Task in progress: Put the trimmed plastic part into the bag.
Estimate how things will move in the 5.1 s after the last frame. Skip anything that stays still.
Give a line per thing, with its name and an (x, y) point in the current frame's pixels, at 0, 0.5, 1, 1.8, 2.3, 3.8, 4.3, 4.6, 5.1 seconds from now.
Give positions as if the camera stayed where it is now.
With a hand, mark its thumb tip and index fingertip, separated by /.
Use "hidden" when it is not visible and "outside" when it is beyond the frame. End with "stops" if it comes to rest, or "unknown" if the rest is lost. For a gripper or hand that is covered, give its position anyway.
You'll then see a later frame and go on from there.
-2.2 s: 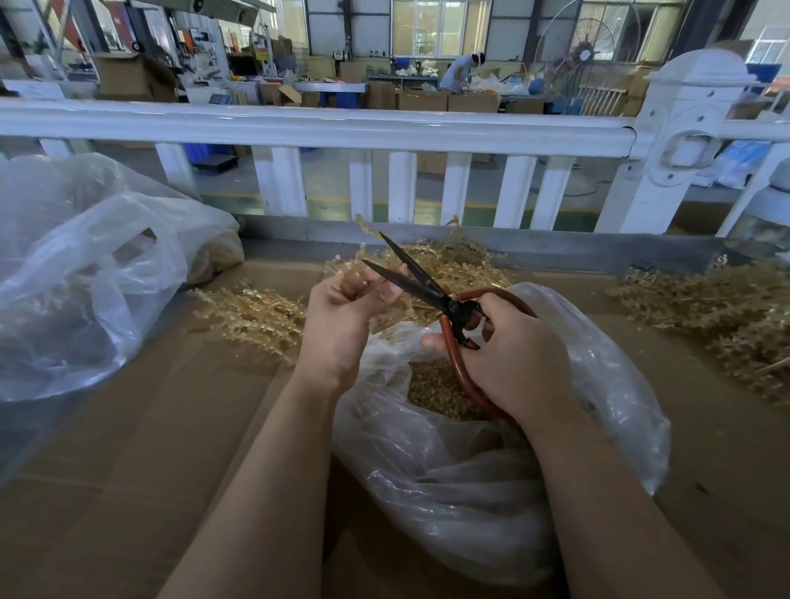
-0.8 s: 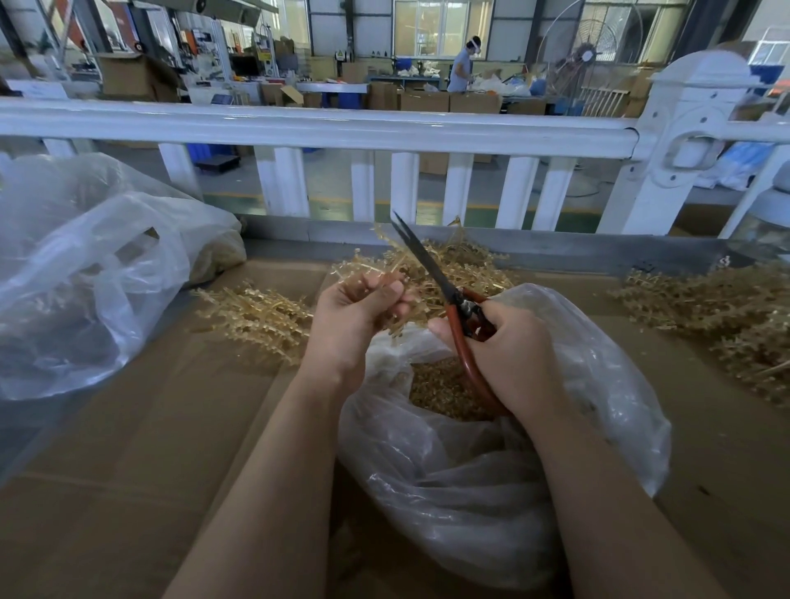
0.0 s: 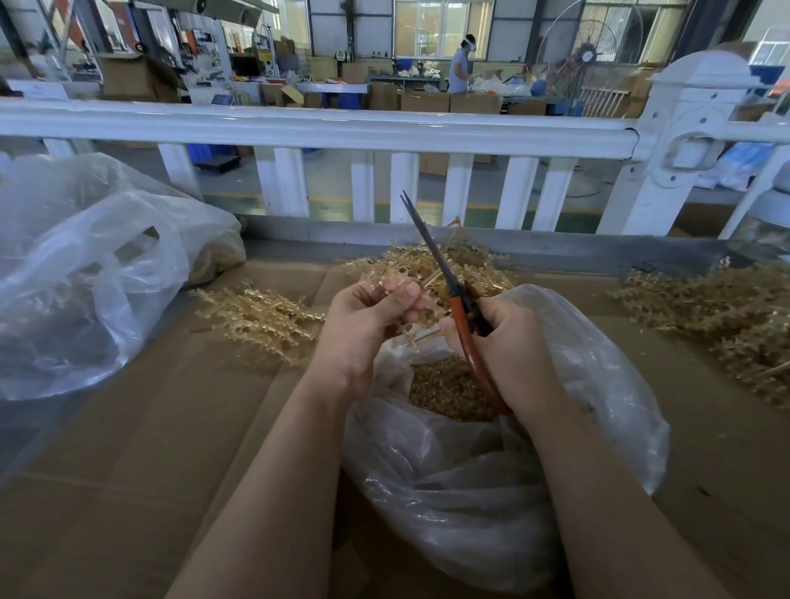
red-handled scissors: (459, 296) (453, 310) (455, 312) (456, 303) (456, 300) (448, 309) (453, 307) (465, 292) (477, 287)
gold plastic sprig: (413, 296) (394, 281) (394, 281) (396, 290) (409, 293) (397, 289) (404, 297) (417, 294) (425, 291)
left hand: (416, 291)/(421, 295) (395, 287)/(397, 287) (399, 288)/(396, 292) (393, 287)/(391, 285) (404, 285)/(398, 283) (394, 270)/(410, 277) (391, 271)/(395, 279) (395, 273)/(401, 282) (399, 274)/(406, 287)
right hand: (435, 318)/(446, 322) (420, 334)/(458, 321) (426, 333)/(464, 334) (428, 325)/(449, 332) (431, 325)/(442, 327) (419, 337)/(456, 346) (418, 329)/(452, 341) (432, 310)/(450, 333) (443, 309)/(454, 328)

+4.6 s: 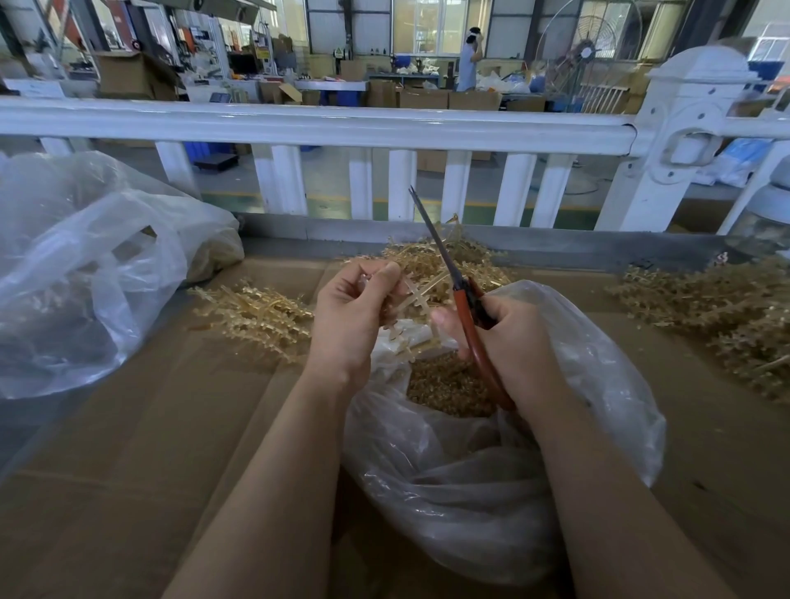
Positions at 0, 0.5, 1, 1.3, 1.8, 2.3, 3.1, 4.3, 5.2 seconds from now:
red-handled scissors: (463, 288) (475, 283) (484, 278) (483, 274) (491, 270) (516, 262) (483, 274) (449, 308) (451, 306)
gold plastic sprig: (415, 290) (423, 287) (422, 287) (428, 292) (439, 293) (456, 281) (407, 268) (382, 247) (394, 250)
left hand: (393, 269)/(399, 278) (398, 271)/(405, 284) (391, 269)/(394, 276) (404, 273)/(407, 281) (391, 257)/(415, 279) (450, 297)/(441, 312) (416, 286)/(404, 289) (386, 274)/(390, 272) (401, 280)/(403, 281)
right hand: (431, 306)/(448, 329) (441, 306)/(452, 324) (448, 298)/(459, 324) (449, 303)/(450, 316) (458, 300)/(459, 302) (478, 288)/(475, 293) (450, 298)/(469, 319) (421, 334)/(454, 328) (420, 332)/(454, 328)

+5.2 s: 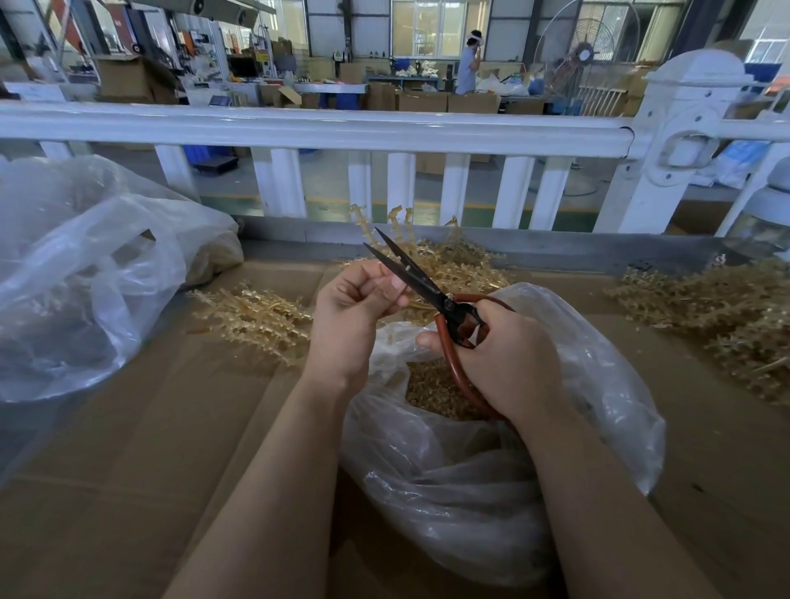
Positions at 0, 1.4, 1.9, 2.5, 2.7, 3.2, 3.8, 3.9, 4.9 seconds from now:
red-handled scissors: (449, 309) (460, 291) (465, 286) (453, 304) stops
gold plastic sprig: (393, 253) (423, 293) (425, 285) (427, 277) (427, 277) (421, 275) (421, 276) (421, 276) (405, 271)
left hand: (399, 283)/(402, 284) (430, 309)/(430, 304) (433, 298)/(435, 297) (410, 281)/(411, 289) (412, 284)/(411, 292) (404, 293)/(406, 293) (410, 297)/(412, 297) (410, 296)/(415, 294) (393, 284)/(394, 281)
right hand: (419, 335)/(453, 330) (431, 308)/(441, 322) (439, 310)/(447, 311) (423, 323)/(454, 316) (424, 329)/(463, 322) (424, 331)/(469, 325) (420, 333)/(464, 331) (425, 331)/(465, 332) (426, 323)/(450, 337)

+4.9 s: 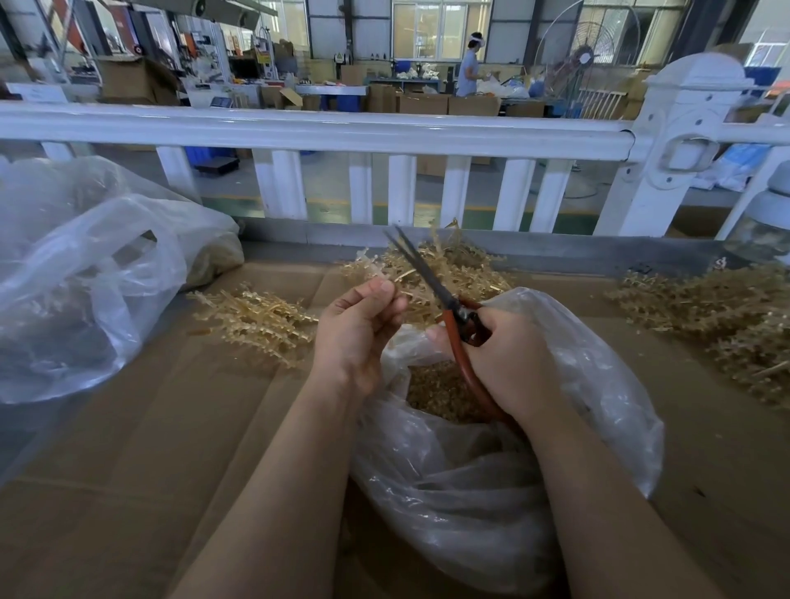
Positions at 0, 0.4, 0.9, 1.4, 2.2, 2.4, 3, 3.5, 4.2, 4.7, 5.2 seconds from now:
red-handled scissors: (454, 309) (481, 283) (479, 283) (451, 311) (451, 312) (451, 313) (457, 301) (467, 288) (452, 311) stops
gold plastic sprig: (405, 274) (434, 284) (434, 273) (385, 265) (388, 263) (388, 263) (407, 274) (435, 287) (427, 279) stops
left hand: (393, 287)/(394, 284) (429, 302)/(423, 296) (434, 303)/(424, 294) (390, 287)/(372, 272) (390, 282)/(371, 272) (389, 281)/(369, 268) (403, 293)/(383, 280) (425, 299)/(419, 293) (397, 291)/(405, 292) (403, 288)/(411, 296) (401, 287)/(407, 288)
right hand: (426, 326)/(449, 340) (453, 300)/(461, 331) (451, 306)/(457, 323) (423, 333)/(455, 325) (422, 332)/(468, 340) (422, 332)/(470, 346) (427, 323)/(452, 332) (448, 308)/(457, 320) (424, 333)/(459, 323) (424, 335)/(463, 330) (424, 335)/(465, 337)

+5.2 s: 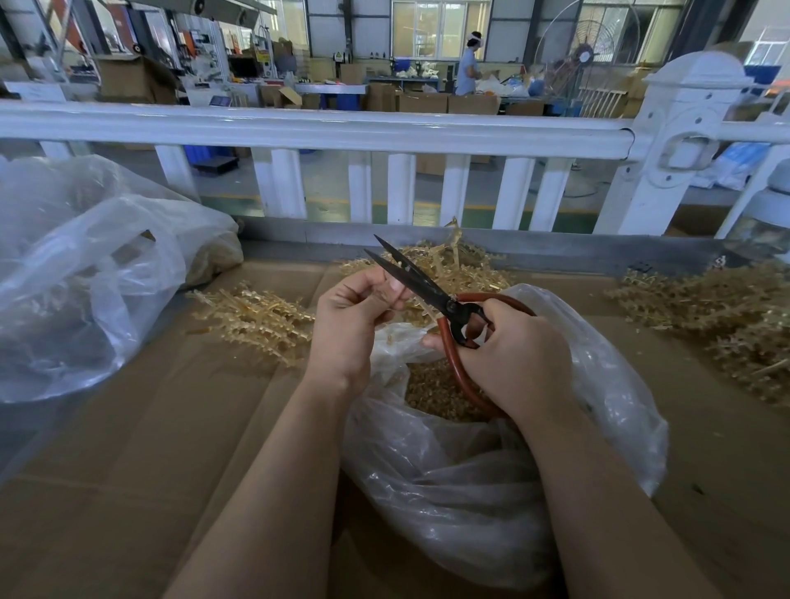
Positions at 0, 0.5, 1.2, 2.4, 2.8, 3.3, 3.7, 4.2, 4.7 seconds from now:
red-handled scissors: (454, 311) (453, 310) (449, 311) (453, 310) (452, 309) (452, 309) (452, 309) (458, 304) (479, 293)
gold plastic sprig: (423, 277) (431, 279) (429, 281) (426, 281) (426, 279) (425, 279) (424, 279) (400, 275) (277, 274)
left hand: (401, 286)/(407, 286) (406, 295)/(416, 291) (407, 293)/(413, 295) (397, 276)/(410, 275) (393, 277)/(410, 278) (393, 277)/(410, 276) (392, 276)/(408, 276) (377, 270)/(392, 277) (233, 286)/(241, 280)
right hand: (424, 333)/(464, 336) (426, 334)/(460, 329) (421, 337)/(455, 331) (424, 335)/(454, 326) (425, 332)/(456, 325) (423, 335)/(455, 331) (424, 337)/(462, 337) (427, 331)/(465, 328) (449, 312)/(484, 327)

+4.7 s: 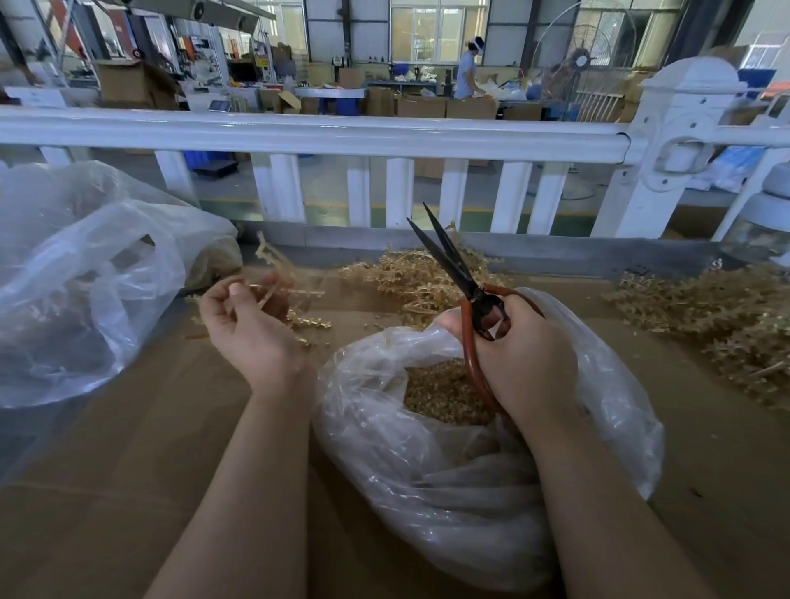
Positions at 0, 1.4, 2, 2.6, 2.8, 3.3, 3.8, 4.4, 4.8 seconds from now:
red-handled scissors: (476, 298) (469, 304) (471, 303) (472, 301) (473, 301) (477, 298) (476, 298) (492, 285) (495, 275)
small gold plastic stem piece: hidden hidden (423, 322) (363, 248) (361, 263) hidden hidden hidden hidden
gold plastic sprig: hidden hidden hidden hidden hidden hidden (407, 285) (394, 242) (435, 280)
left hand: (233, 292)/(241, 286) (398, 352)/(426, 314) (391, 345)/(428, 314) (374, 273)/(378, 253) (363, 276)/(368, 287) (428, 329)/(430, 306) (416, 295)/(418, 300) (374, 266)/(373, 247) (417, 292)/(417, 276)
right hand: (447, 317)/(482, 331) (459, 319)/(486, 332) (459, 316)/(483, 325) (461, 311)/(484, 329) (461, 308)/(484, 330) (466, 307)/(486, 326) (462, 307)/(484, 327) (469, 298)/(479, 307) (465, 296)/(467, 314)

